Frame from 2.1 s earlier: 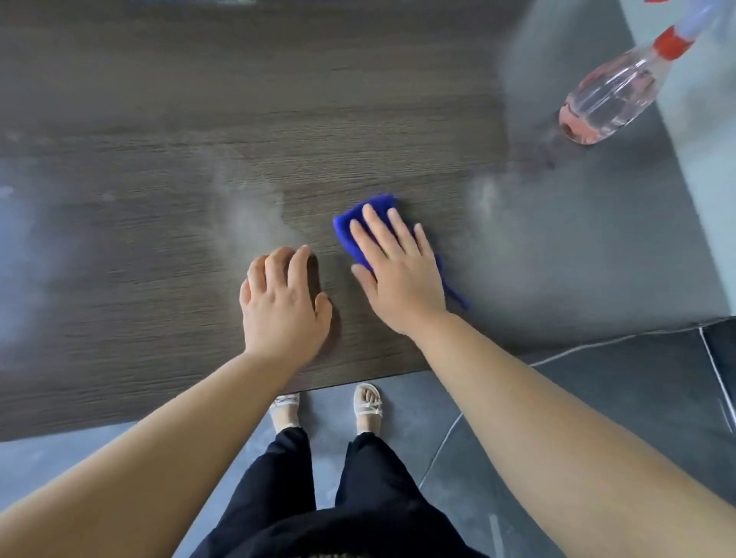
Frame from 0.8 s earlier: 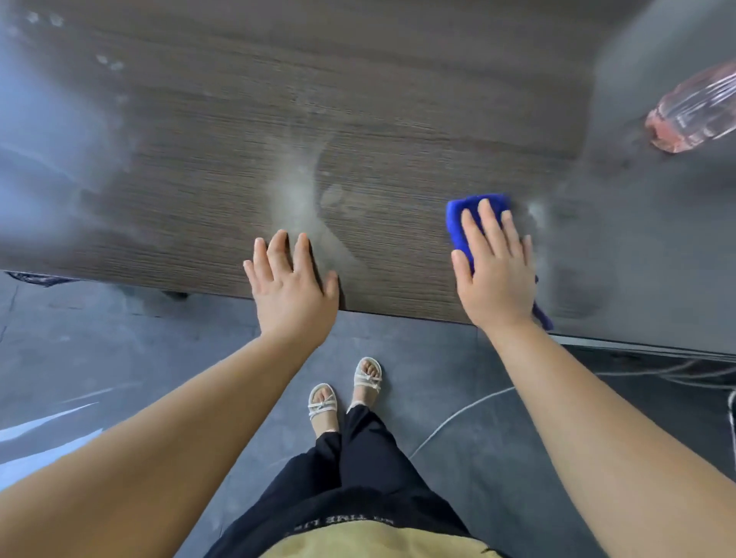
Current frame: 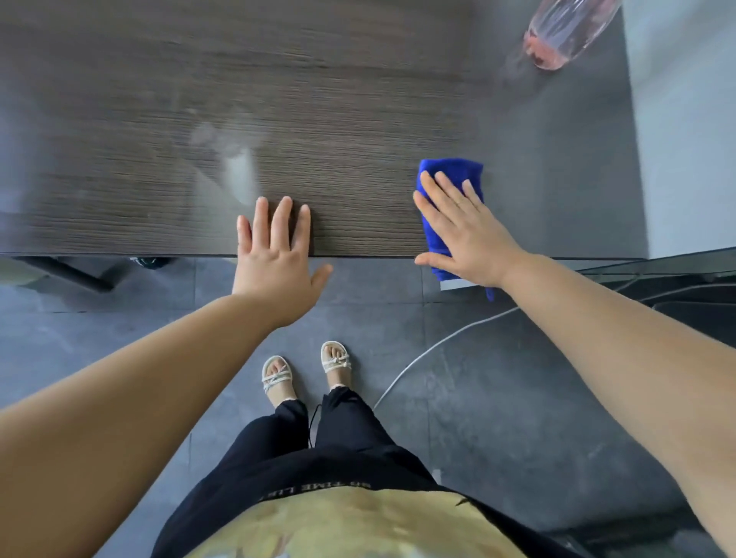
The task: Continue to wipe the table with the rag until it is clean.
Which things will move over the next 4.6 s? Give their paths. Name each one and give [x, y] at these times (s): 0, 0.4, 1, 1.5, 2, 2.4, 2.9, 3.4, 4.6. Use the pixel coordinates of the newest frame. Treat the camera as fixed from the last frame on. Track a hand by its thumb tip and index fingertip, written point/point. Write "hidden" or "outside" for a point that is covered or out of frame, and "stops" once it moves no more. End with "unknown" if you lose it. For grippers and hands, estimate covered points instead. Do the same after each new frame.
blue cleaning rag: [452, 213] [492, 214] [464, 218] [361, 214] [255, 203] [309, 205] [283, 204] [121, 202] outside
left hand: [329, 257]/[300, 200] [332, 268]/[301, 202] [310, 265]/[305, 201] [212, 218]/[188, 182] [191, 235]/[167, 185] [161, 252]/[143, 188] [42, 275]/outside outside outside
right hand: [415, 259]/[420, 199] [467, 267]/[473, 194] [446, 268]/[445, 202] [354, 265]/[340, 201] [239, 260]/[216, 189] [299, 267]/[278, 194] [273, 264]/[256, 191] [128, 264]/[81, 188] outside

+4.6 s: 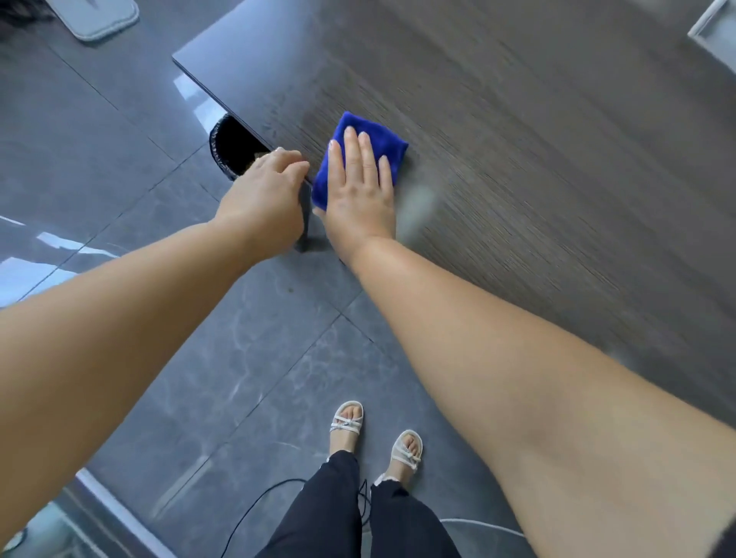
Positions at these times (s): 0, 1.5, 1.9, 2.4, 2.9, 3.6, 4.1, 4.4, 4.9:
blue cleaning rag: [358, 163] [543, 332] [704, 473] outside outside outside outside outside outside
left hand: [289, 192]/[304, 152] [484, 366]/[496, 331] [631, 508]/[628, 464] outside outside outside outside outside outside
right hand: [314, 197]/[335, 132] [490, 376]/[530, 319] [631, 501]/[687, 449] outside outside outside outside outside outside

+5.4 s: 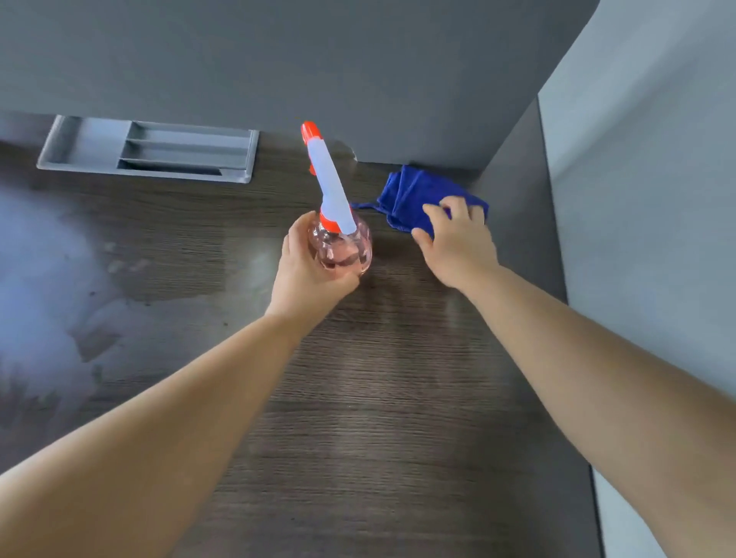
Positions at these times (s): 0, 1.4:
blue cleaning rag: [431, 202] [456, 192]
clear spray bottle with red and white trigger: [340, 234] [358, 154]
left hand: [366, 269]/[327, 219] [391, 187]/[325, 157]

